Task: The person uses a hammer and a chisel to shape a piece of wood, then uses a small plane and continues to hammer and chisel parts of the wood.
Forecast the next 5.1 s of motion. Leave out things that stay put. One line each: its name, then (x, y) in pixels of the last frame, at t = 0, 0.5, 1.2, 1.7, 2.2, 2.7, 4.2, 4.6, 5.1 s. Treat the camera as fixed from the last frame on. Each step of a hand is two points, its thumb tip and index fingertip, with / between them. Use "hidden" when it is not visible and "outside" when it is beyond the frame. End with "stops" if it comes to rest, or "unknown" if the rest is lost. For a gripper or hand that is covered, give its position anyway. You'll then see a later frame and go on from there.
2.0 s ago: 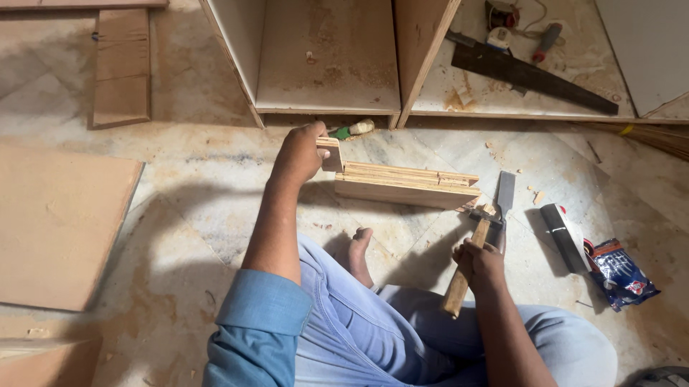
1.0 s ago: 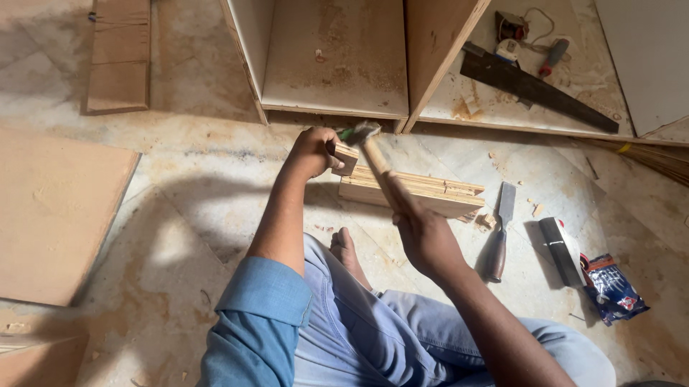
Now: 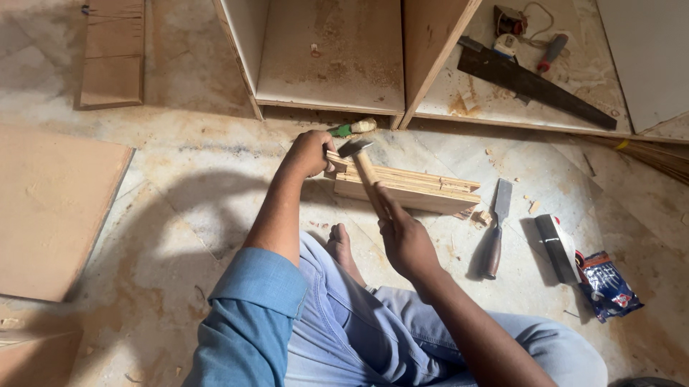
wooden-handled hammer: (381, 204) (395, 208) (391, 183) (375, 201) (379, 206) (415, 242) (427, 280) stops
large slotted plywood block: (408, 189) (408, 189) (408, 189) (408, 189) (408, 189) (408, 189) (406, 185) (410, 183) (411, 155)
small plywood piece: (337, 162) (341, 160) (344, 153) (334, 158) (336, 158) (335, 154) (479, 184) (482, 184) (485, 186)
left hand: (329, 165)/(331, 152) (336, 162)/(335, 149) (342, 155)/(339, 140) (333, 159)/(333, 146) (332, 160)/(334, 149) (333, 163)/(334, 151) (370, 201)/(366, 160) (372, 188)/(371, 162) (406, 177)/(426, 170)
right hand: (381, 222)/(381, 183) (392, 216)/(397, 177) (391, 210)/(396, 168) (382, 220)/(380, 181) (384, 224)/(383, 186) (401, 245)/(406, 227) (475, 197)/(480, 204) (480, 199)/(488, 203) (480, 195)/(484, 200)

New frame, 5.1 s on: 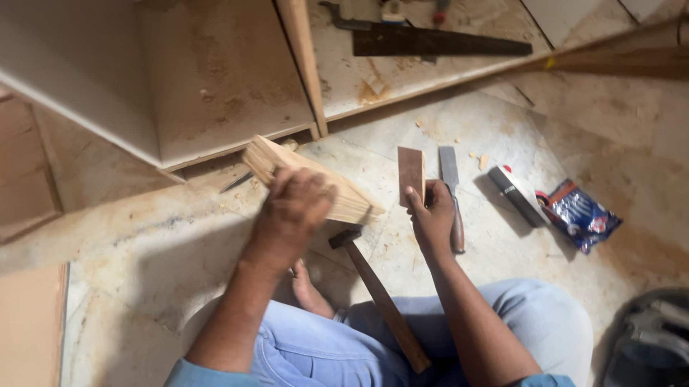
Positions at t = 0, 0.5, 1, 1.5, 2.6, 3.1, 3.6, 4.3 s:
large slotted plywood block: (312, 181) (372, 206) (378, 208) (357, 210) (361, 179) (360, 176) (359, 176) (365, 179)
small plywood piece: (411, 176) (426, 171) (425, 221) (416, 208) (404, 167) (399, 152) (397, 149) (406, 157)
left hand: (316, 203)/(333, 190) (344, 203)/(370, 159) (373, 219)/(361, 175) (359, 215)/(344, 182) (361, 203)/(345, 152) (342, 190)/(337, 142) (343, 191)/(357, 149) (358, 204)/(352, 151)
right hand: (409, 188)/(416, 190) (429, 180)/(432, 179) (436, 233)/(438, 211) (434, 227)/(426, 199) (422, 174)/(439, 140) (399, 184)/(443, 128) (418, 163)/(421, 131) (431, 151)/(422, 138)

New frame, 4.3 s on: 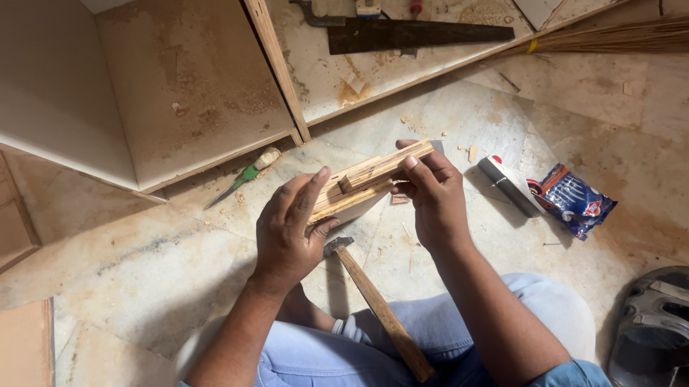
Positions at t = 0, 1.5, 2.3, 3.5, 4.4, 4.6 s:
large slotted plywood block: (344, 198) (336, 207) stops
small plywood piece: (388, 167) (394, 176) (390, 176) (389, 178) (381, 167) (374, 159)
left hand: (341, 222)/(325, 171) (321, 239)/(319, 185) (296, 204)/(310, 192) (312, 215)/(317, 187) (331, 226)/(299, 165) (323, 220)/(301, 172)
right hand: (413, 159)/(402, 144) (409, 174)/(404, 153) (408, 174)/(403, 157) (409, 177)/(406, 156) (407, 180)/(433, 131) (399, 186)/(421, 128)

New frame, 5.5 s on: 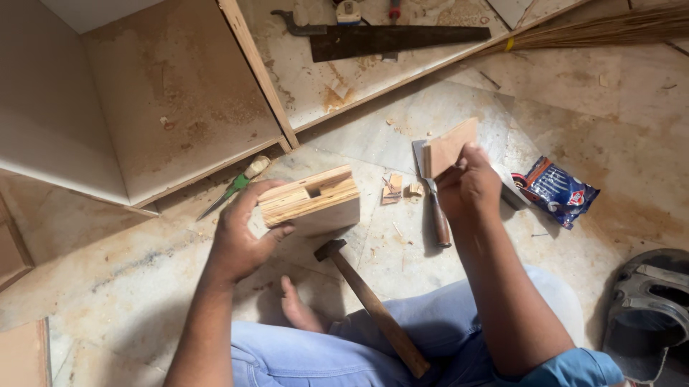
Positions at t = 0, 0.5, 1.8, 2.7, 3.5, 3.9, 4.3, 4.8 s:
large slotted plywood block: (312, 203) (249, 197) (296, 213) (297, 219) (308, 208) stops
small plywood piece: (451, 147) (322, 215) (342, 198) (341, 201) (350, 196) (350, 198) (350, 198) (375, 174)
left hand: (296, 227)/(281, 183) (226, 205)/(206, 155) (297, 235)/(277, 194) (303, 244)/(287, 201) (304, 232)/(280, 194) (307, 232)/(281, 196) (305, 233)/(280, 195) (301, 232)/(274, 192)
right hand: (461, 141)/(455, 140) (324, 226)/(335, 181) (343, 205)/(349, 170) (344, 214)/(350, 170) (352, 203)/(355, 177) (352, 204)/(356, 178) (353, 203)/(358, 177) (382, 179)/(361, 171)

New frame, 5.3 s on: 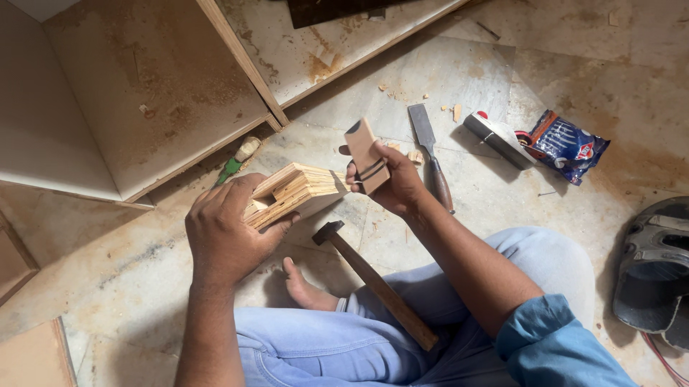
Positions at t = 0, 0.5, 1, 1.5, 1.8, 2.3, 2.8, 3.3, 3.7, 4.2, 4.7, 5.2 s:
small plywood piece: (367, 156) (371, 162) (363, 159) (364, 160) (360, 161) (351, 172) (353, 173) (347, 179) (347, 180) stops
left hand: (296, 219)/(264, 179) (293, 219)/(263, 179) (292, 221)/(265, 181) (292, 222)/(265, 183) (294, 222)/(266, 183) (301, 229)/(287, 186) (300, 229)/(285, 188) (298, 228)/(280, 186) (300, 227)/(280, 187) (306, 223)/(275, 185) stops
right hand: (376, 142)/(349, 148) (370, 155)/(356, 151) (370, 151)/(357, 150) (370, 150)/(361, 144) (363, 165)/(371, 147) (352, 177)/(352, 158) (360, 174)/(358, 161) (351, 183)/(347, 170) (350, 184)/(347, 173) (351, 187)/(348, 177) stops

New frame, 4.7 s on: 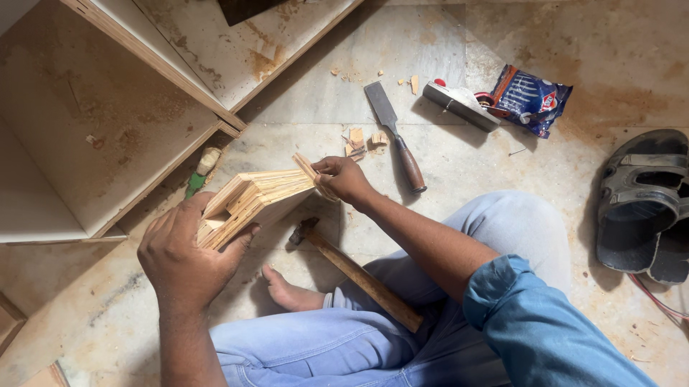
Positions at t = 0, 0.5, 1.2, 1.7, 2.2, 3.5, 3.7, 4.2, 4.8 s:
large slotted plywood block: (251, 204) (251, 204) (246, 210) (244, 215) (245, 219) (253, 206) (224, 202) (195, 208) (169, 222)
small plywood piece: (314, 177) (315, 177) (284, 179) (276, 185) (270, 188) (285, 171) (291, 159) (278, 186) (286, 189)
left hand: (257, 229)/(215, 198) (255, 230)/(212, 198) (258, 230)/(218, 200) (260, 234)/(223, 203) (260, 236)/(226, 202) (271, 226)/(226, 195) (246, 221)/(180, 178) (215, 222)/(198, 169) (207, 223)/(137, 197)
right hand: (318, 179)/(315, 169) (320, 179)/(317, 169) (293, 186)/(287, 170) (285, 194)/(280, 173) (282, 199)/(274, 175) (299, 174)/(290, 156) (305, 162)/(296, 148) (290, 183)/(282, 178) (294, 180)/(290, 181)

